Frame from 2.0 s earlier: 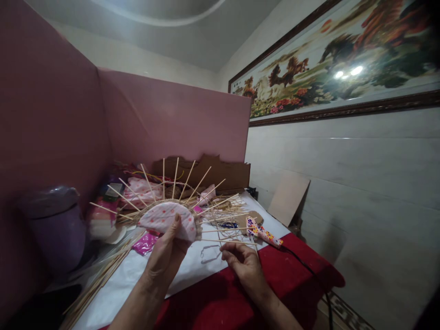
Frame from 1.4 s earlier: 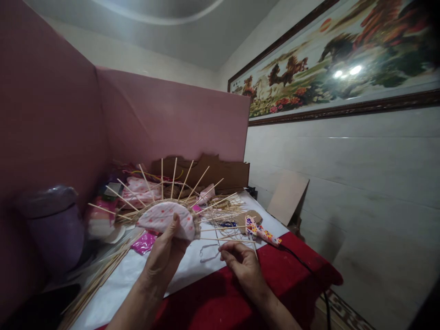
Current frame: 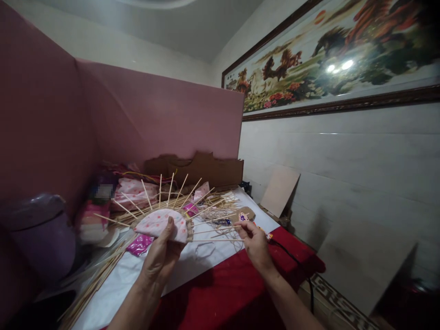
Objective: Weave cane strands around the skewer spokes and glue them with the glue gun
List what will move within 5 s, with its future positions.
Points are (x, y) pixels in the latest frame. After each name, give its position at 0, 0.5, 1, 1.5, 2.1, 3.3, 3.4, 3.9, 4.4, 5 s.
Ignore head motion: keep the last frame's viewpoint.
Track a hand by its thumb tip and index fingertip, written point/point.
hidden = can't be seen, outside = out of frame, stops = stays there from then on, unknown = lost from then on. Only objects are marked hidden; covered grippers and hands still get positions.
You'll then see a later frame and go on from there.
floral patterned glue gun: (249, 223) (251, 223) (252, 221) (264, 213) (277, 200) (229, 215) (229, 215) (230, 216) (234, 218) (235, 220)
thin cane weaving strand: (230, 234) (220, 243) stops
right hand: (238, 223)/(236, 227) (251, 230)/(250, 221) (255, 227)/(254, 220) (263, 211)/(257, 214) (272, 204)/(270, 207) (227, 229)/(239, 239) (227, 229)/(239, 240) (228, 230)/(241, 240) (232, 233)/(243, 241) (232, 236)/(242, 243)

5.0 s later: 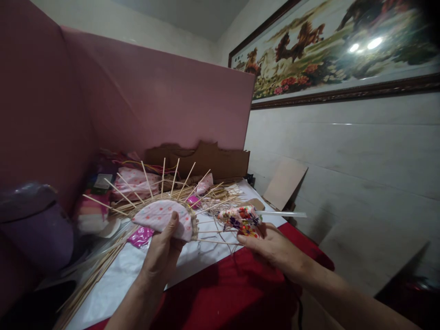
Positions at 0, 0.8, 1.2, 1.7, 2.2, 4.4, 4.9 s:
floral patterned glue gun: (243, 219) (235, 207) (240, 212) (238, 222) (236, 222) (264, 211) (257, 217)
thin cane weaving strand: (227, 246) (235, 245) (236, 243) (233, 251) (232, 250) (229, 240) (229, 240)
right hand: (239, 235)/(249, 244) (228, 220)/(225, 218) (235, 225)/(238, 237) (232, 236)/(246, 251) (231, 236)/(244, 249) (267, 217)/(265, 213) (258, 212)/(254, 212)

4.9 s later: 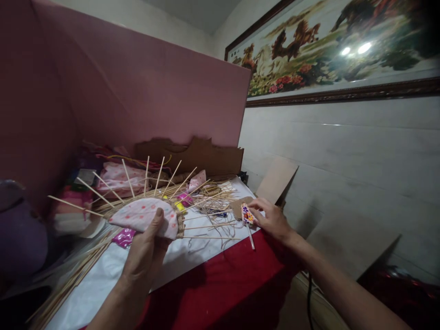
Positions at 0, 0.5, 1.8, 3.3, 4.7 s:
thin cane weaving strand: (221, 238) (216, 229) (209, 230) (207, 230) (218, 232)
right hand: (250, 209)/(246, 209) (219, 239)/(214, 232) (208, 235)/(209, 234) (207, 236)/(204, 236) (226, 239)/(223, 235)

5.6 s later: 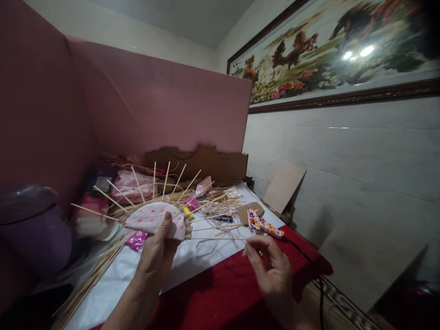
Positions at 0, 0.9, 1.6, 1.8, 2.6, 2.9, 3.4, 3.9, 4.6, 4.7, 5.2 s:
thin cane weaving strand: (232, 240) (210, 252) (206, 252) (205, 252) (206, 250) (208, 248) (210, 241) stops
right hand: (247, 248)/(247, 245) (206, 284)/(201, 287) (198, 286)/(194, 289) (198, 287)/(192, 289) (198, 281)/(192, 286) (201, 285)/(195, 288) (215, 251)/(213, 244) (211, 244)/(209, 247) stops

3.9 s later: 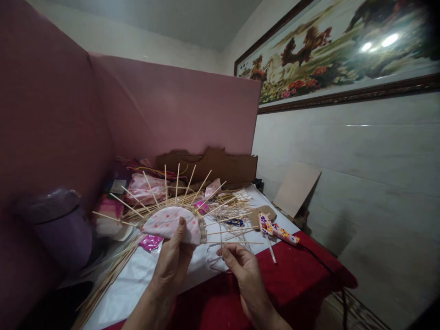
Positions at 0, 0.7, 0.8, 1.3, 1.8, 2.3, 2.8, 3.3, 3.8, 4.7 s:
thin cane weaving strand: (222, 243) (222, 242) (222, 242) (222, 243) (221, 243) (221, 243) (222, 245) (227, 245) (243, 244) (242, 248)
right hand: (223, 248)/(221, 252) (224, 248)/(222, 249) (223, 248)/(222, 250) (223, 248)/(221, 250) (223, 247)/(221, 250) (223, 246)/(222, 253) (224, 251)/(225, 254) (231, 251)/(231, 250) (249, 246)/(247, 251) (276, 232)/(273, 222)

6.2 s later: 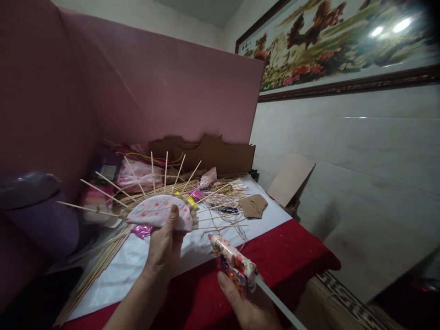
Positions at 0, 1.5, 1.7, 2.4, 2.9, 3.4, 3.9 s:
floral patterned glue gun: (234, 262) (229, 253) (227, 257) (227, 264) (245, 265) (287, 220) (262, 216)
right hand: (222, 272)/(225, 264) (218, 262)/(218, 259) (218, 263)/(220, 262) (229, 273)/(225, 264) (229, 270)/(232, 263) (277, 223)/(278, 220) (268, 220)/(263, 212)

